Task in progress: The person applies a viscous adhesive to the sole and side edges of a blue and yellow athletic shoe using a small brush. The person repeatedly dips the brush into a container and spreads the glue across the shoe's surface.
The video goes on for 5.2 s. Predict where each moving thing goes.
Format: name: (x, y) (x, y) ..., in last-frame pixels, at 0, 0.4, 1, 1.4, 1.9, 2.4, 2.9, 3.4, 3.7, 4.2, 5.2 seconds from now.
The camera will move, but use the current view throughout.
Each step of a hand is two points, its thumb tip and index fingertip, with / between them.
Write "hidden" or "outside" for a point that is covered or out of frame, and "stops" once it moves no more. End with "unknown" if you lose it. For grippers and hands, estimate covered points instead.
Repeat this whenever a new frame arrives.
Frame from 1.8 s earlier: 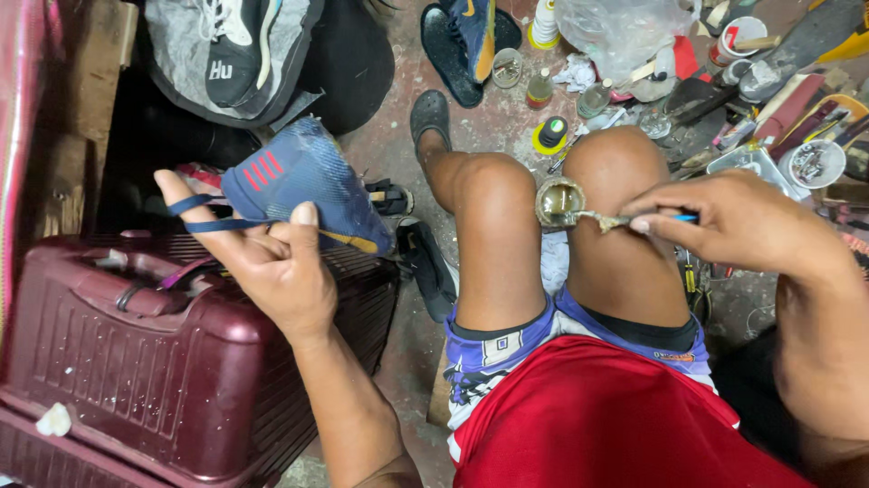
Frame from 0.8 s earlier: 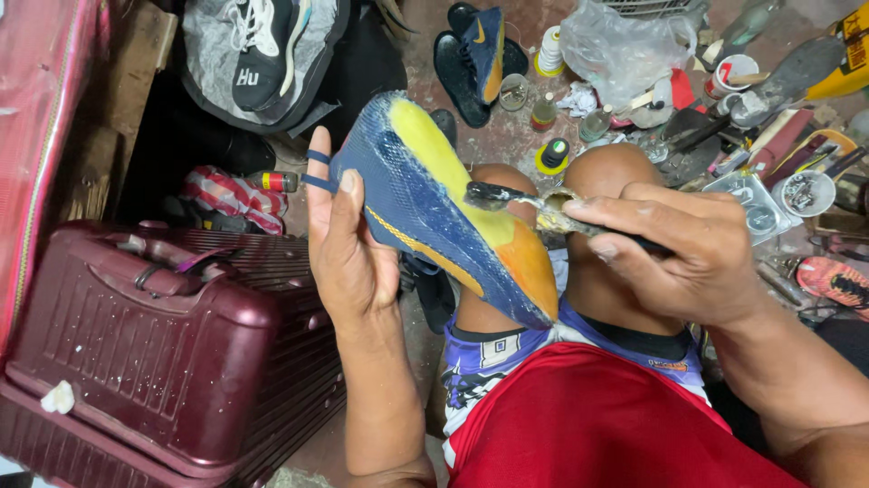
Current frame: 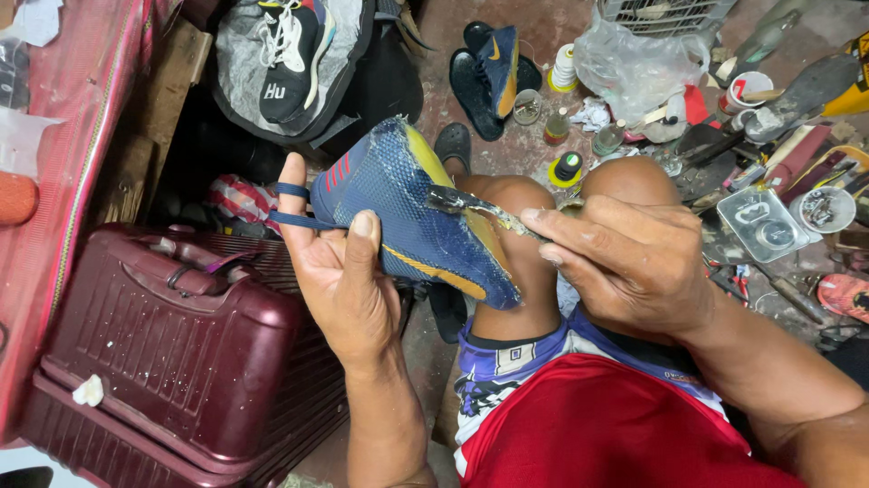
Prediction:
blue and yellow athletic shoe: (411, 210) (395, 216) (379, 231) (396, 241) (409, 241) (418, 237) (414, 245) (419, 244) (423, 240) (420, 249) (414, 267)
small glue brush: (523, 226) (508, 220) (543, 190) (537, 222) (530, 238) (522, 256) (546, 227) (540, 244) (535, 245) (518, 255) (456, 269)
left hand: (370, 214)/(295, 160) (383, 230)/(291, 174) (387, 260)/(309, 198) (404, 276)/(331, 207) (415, 267)/(340, 191) (414, 250)/(349, 175) (418, 289)/(353, 217) (431, 289)/(371, 219) (428, 268)/(365, 200) (416, 244)/(358, 184) (348, 224)/(350, 168)
right hand: (548, 245)/(536, 214) (532, 242)/(523, 208) (555, 220)/(549, 180) (563, 237)/(550, 206) (557, 248)/(541, 219) (547, 264)/(526, 242) (570, 238)/(558, 210) (563, 254)/(546, 227) (559, 254)/(542, 229) (542, 257)/(524, 236) (484, 270)/(460, 250)

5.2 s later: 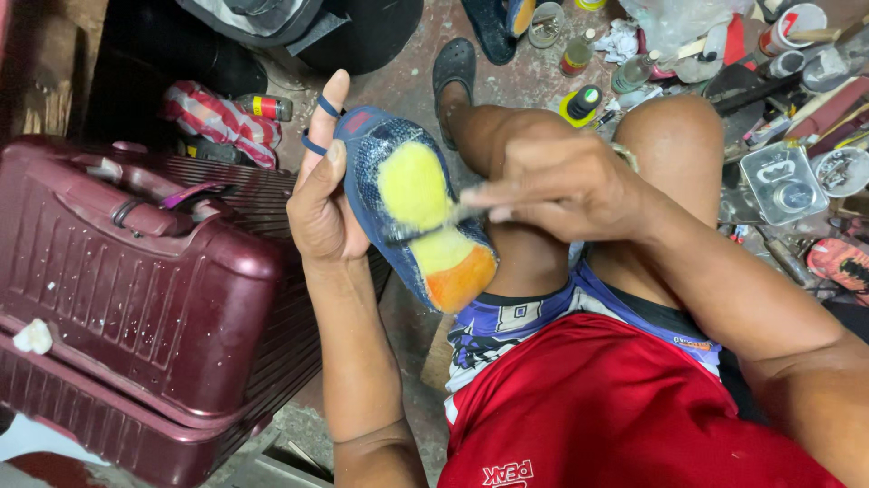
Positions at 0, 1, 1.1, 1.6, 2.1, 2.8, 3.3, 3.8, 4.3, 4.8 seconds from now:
blue and yellow athletic shoe: (414, 206) (376, 146) (366, 134) (299, 75) (289, 91) (425, 130) (420, 176) (452, 178) (384, 146) (386, 168)
small glue brush: (466, 211) (645, 158) (688, 130) (646, 155) (619, 163) (805, 145) (622, 220) (511, 166) (586, 157) (591, 169)
left hand: (338, 149)/(341, 76) (271, 116)/(261, 75) (285, 131)/(247, 73) (326, 164)/(133, 69) (206, 109)/(40, 41) (330, 121)/(314, 85) (324, 137)/(332, 91) (360, 137)/(355, 69) (317, 135)/(333, 106) (340, 165)/(360, 134)
right hand: (497, 215)/(473, 189) (684, 158)/(667, 136) (727, 151)/(707, 128) (674, 165)/(678, 152) (637, 161)/(660, 152) outside/(801, 141) (660, 233)/(639, 203) (538, 179)/(515, 154) (629, 160)/(611, 143) (639, 174)/(619, 157)

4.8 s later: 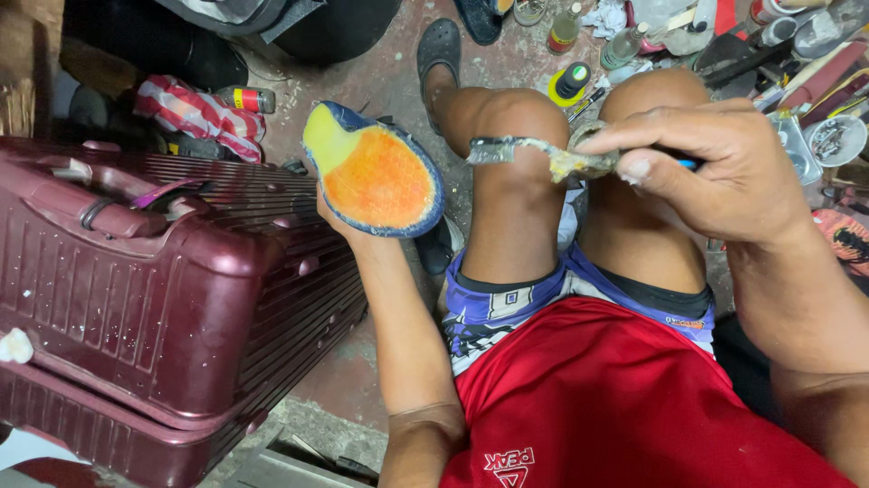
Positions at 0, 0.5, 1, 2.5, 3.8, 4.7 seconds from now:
blue and yellow athletic shoe: (372, 169) (386, 190) (398, 191) (353, 210) (414, 186) (253, 72)
small glue brush: (577, 160) (532, 236) (525, 209) (640, 130) (524, 200) (711, 130)
left hand: (326, 169)/(344, 135) (313, 160)/(350, 136) (326, 158)/(348, 147) (289, 157)/(310, 110) (326, 86)/(356, 25) (209, 81)/(115, 1)
right hand: (626, 163)/(605, 146) (578, 240)/(542, 219) (569, 215)/(538, 196) (670, 140)/(682, 122) (563, 212)/(537, 181) (743, 133)/(685, 127)

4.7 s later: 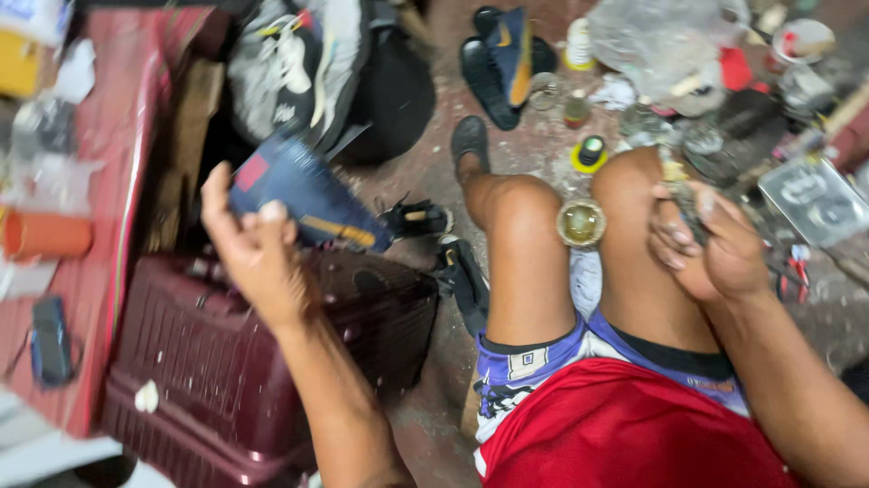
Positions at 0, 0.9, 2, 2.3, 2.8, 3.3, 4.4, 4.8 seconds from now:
blue and yellow athletic shoe: (306, 197) (109, 243) (148, 312) (142, 309) (139, 311) (172, 302) stops
small glue brush: (679, 190) (616, 211) (601, 207) (602, 208) (600, 213) (611, 213) (576, 191) (582, 196)
small glass glue jar: (580, 222) (580, 222) (580, 222) (580, 222) (580, 222) (580, 222) (586, 213) (598, 194)
left hand: (275, 211)/(224, 174) (35, 323)/(16, 313) (154, 400)/(143, 376) (169, 406)/(162, 379) (189, 403)/(159, 383) (178, 428)/(149, 427) (459, 307)/(459, 306) (541, 302)/(462, 250)
right hand: (708, 190)/(655, 190) (647, 215)/(604, 223) (634, 213)/(600, 218) (636, 214)/(600, 223) (634, 217)/(597, 222) (645, 216)/(602, 221) (566, 238)/(583, 192) (582, 231)/(608, 189)

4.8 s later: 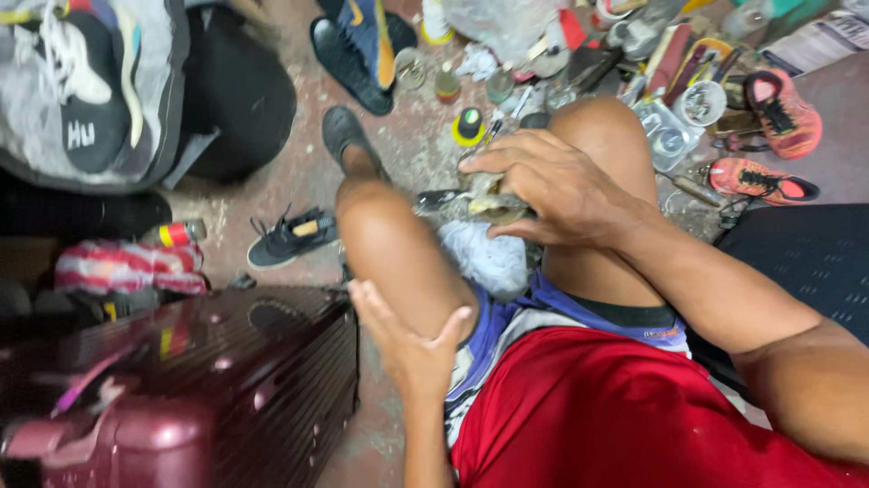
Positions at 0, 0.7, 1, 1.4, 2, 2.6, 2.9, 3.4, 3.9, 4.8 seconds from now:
blue and yellow athletic shoe: (364, 35) (364, 35) (364, 35) (364, 35) (398, 27) outside outside (305, 134) (371, 209) (369, 227)
small glue brush: (482, 202) (563, 104) (613, 72) (635, 78) (628, 157) (589, 102) (572, 68) (503, 148) (493, 159) (384, 52)
small glass glue jar: (500, 201) (588, 146) (636, 112) (653, 113) (635, 191) (610, 131) (598, 101) (533, 184) (474, 219) (469, 213)
left hand: (464, 312)/(364, 282) (323, 179)/(311, 167) (310, 54)/(335, 56) (390, 91)/(385, 101) (427, 50)/(394, 38) outside outside (317, 269)/(303, 235) (396, 327)/(374, 306) (311, 244)/(281, 212)
right hand: (491, 239)/(508, 192) (544, 196)/(563, 116) (579, 164)/(619, 103) (614, 169)/(619, 105) (626, 227)/(664, 160) (581, 175)/(594, 111) (556, 149)/(579, 77) (501, 221)/(517, 146) (463, 224)/(469, 149) (354, 128)/(347, 76)

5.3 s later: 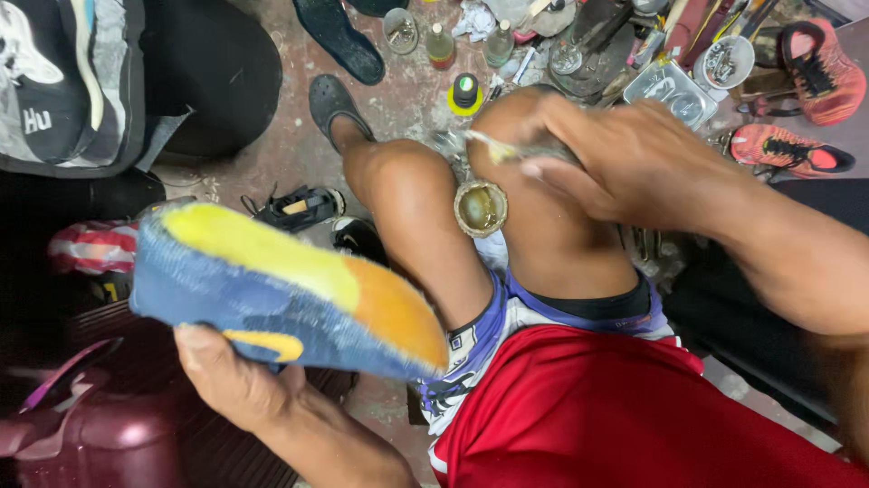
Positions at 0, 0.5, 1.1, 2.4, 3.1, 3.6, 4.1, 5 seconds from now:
blue and yellow athletic shoe: (288, 291) (320, 305) (350, 299) (416, 280) (400, 283) stops
small glue brush: (508, 149) (532, 172) (557, 195) (503, 230) (492, 213) (483, 228) (495, 256) (462, 264)
left hand: (185, 336)/(198, 276) (242, 329)/(249, 282) (285, 296)/(296, 263) (361, 235)/(381, 216) (346, 231)/(368, 217) (356, 229)/(372, 222) (324, 231)/(348, 206) (301, 229)/(338, 186)
right hand: (532, 172)/(535, 131) (510, 215)/(513, 213) (579, 190)/(561, 177) (536, 236)/(511, 212) (522, 214)/(509, 191) (518, 231)/(494, 212) (526, 257)/(499, 239) (501, 257)/(471, 248)

